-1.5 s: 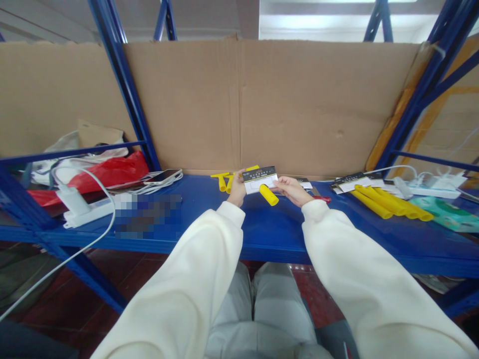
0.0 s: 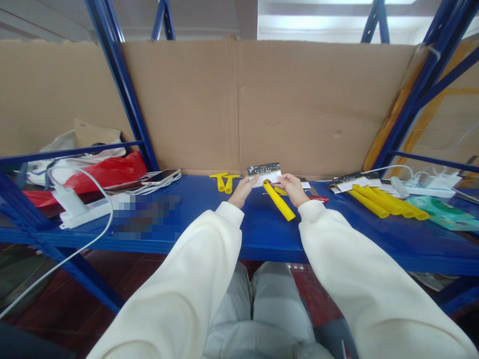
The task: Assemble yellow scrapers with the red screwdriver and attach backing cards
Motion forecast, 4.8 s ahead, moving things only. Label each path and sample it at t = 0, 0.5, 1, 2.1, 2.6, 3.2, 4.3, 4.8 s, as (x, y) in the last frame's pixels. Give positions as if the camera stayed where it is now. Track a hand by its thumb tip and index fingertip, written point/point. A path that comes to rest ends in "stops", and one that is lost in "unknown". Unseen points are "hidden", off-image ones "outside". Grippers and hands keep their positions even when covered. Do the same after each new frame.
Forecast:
black and white backing card: (264, 176) (264, 175) (265, 177) (274, 176) (268, 178) stops
left hand: (262, 173)/(262, 177) (262, 176)/(262, 177) (263, 181)/(259, 176) (273, 196)/(271, 173) (273, 199)/(271, 173) (271, 195)/(267, 174) (264, 197)/(267, 180) (266, 194)/(261, 174)
right hand: (272, 175)/(279, 180) (274, 174)/(281, 180) (274, 175)/(281, 180) (285, 176)/(290, 175) (278, 178)/(282, 174) (275, 179)/(279, 176) (263, 198)/(260, 192) (264, 197)/(259, 189)

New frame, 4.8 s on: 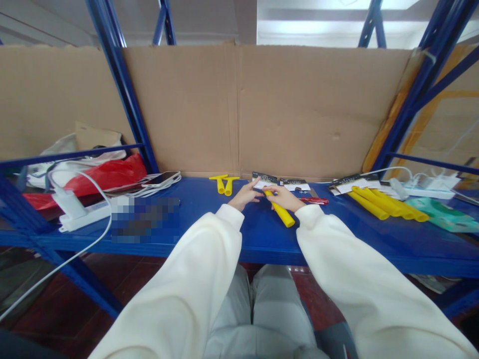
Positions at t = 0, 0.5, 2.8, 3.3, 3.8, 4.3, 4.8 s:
yellow scraper: (278, 206) (279, 206) (359, 205) (353, 206) stops
black and white backing card: (265, 181) (267, 179) (340, 187) (336, 186) (337, 187) stops
left hand: (266, 196)/(261, 176) (263, 192)/(260, 174) (265, 195)/(266, 182) (264, 195)/(266, 183) (263, 197)/(267, 187) (242, 191)/(240, 180) (236, 193)/(235, 185)
right hand: (264, 199)/(259, 190) (266, 196)/(262, 187) (352, 193)/(349, 192) (341, 194)/(341, 196) (340, 192)/(339, 189) (297, 180)/(294, 178) (299, 193)/(295, 194)

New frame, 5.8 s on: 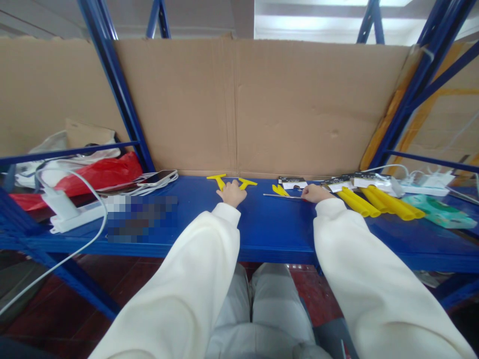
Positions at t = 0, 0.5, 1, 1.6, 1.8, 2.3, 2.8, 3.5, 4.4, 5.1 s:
yellow scraper: (242, 187) (241, 190) (248, 192) (248, 192) (249, 193) (251, 192) (253, 192) stops
metal scraper blade: hidden hidden hidden hidden hidden (306, 176) (273, 184) (272, 186) (276, 186) (277, 188)
left hand: (241, 191)/(239, 185) (243, 191)/(240, 188) (246, 193)/(246, 185) (243, 198)/(247, 187) (244, 198)/(249, 186) (254, 194)/(252, 190) (254, 193)/(255, 191) (256, 195)/(256, 193) (256, 196)/(257, 194) (258, 196)/(260, 193)

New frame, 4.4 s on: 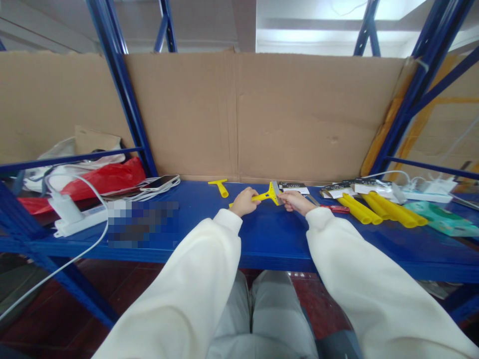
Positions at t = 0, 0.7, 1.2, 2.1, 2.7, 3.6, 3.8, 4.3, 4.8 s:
metal scraper blade: (277, 191) (278, 193) (273, 196) (271, 196) (271, 196) (271, 200) hidden hidden hidden
left hand: (257, 201)/(259, 199) (259, 201)/(261, 199) (263, 202)/(273, 196) (261, 202)/(268, 196) (261, 202)/(268, 195) (261, 205)/(264, 189) (262, 205)/(265, 189) (263, 206)/(268, 189) (263, 205)/(270, 198)
right hand: (273, 195)/(282, 197) (271, 197)/(282, 199) (269, 199)/(277, 200) (284, 197)/(284, 194) (287, 190)/(286, 189) (269, 188)/(277, 193) (266, 190)/(276, 196) (265, 191)/(275, 197) (269, 195)/(276, 192)

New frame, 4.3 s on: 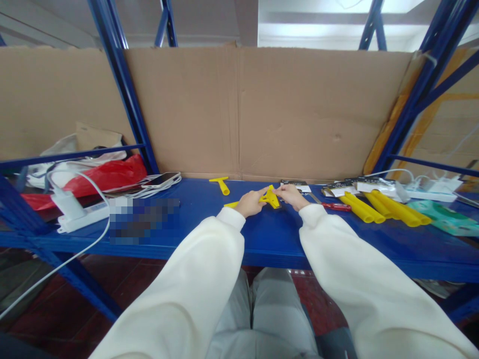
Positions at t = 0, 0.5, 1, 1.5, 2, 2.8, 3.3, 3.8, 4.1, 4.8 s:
left hand: (264, 204)/(269, 187) (264, 203)/(271, 196) (263, 204)/(270, 197) (263, 204)/(270, 198) (263, 204)/(270, 198) (263, 206)/(270, 199) (265, 206)/(273, 202) stops
right hand: (266, 189)/(276, 195) (271, 192)/(277, 190) (309, 194)/(303, 192) (304, 194)/(302, 193) (298, 199)/(298, 199) (281, 191)/(281, 194) (273, 193)/(274, 196) (275, 194)/(274, 196) (274, 195)/(273, 197) (275, 191)/(276, 186)

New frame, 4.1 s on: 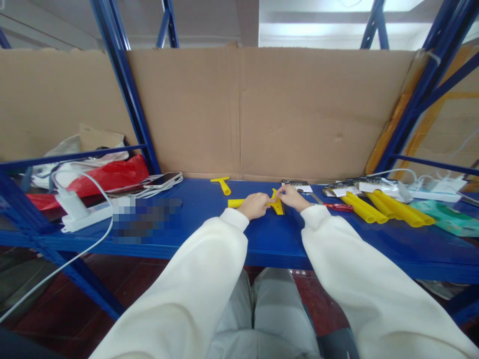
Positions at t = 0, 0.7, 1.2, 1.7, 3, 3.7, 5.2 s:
yellow scraper: (255, 203) (256, 202) (253, 201) (252, 202) (245, 200) (246, 200) (255, 198)
small yellow clamp plate: (278, 203) (278, 201) (274, 196) (273, 197) (265, 189) (266, 189) (268, 185)
left hand: (267, 206)/(275, 203) (267, 204)/(275, 202) (265, 199)/(272, 195) (263, 201)/(270, 191) (254, 195)/(258, 186) (255, 195)/(260, 186) (266, 198)/(266, 197)
right hand: (275, 195)/(274, 197) (276, 191)/(277, 185) (270, 194)/(269, 194) (268, 196)/(270, 197) (312, 194)/(308, 192) (310, 196)/(307, 197) (274, 191)/(271, 193)

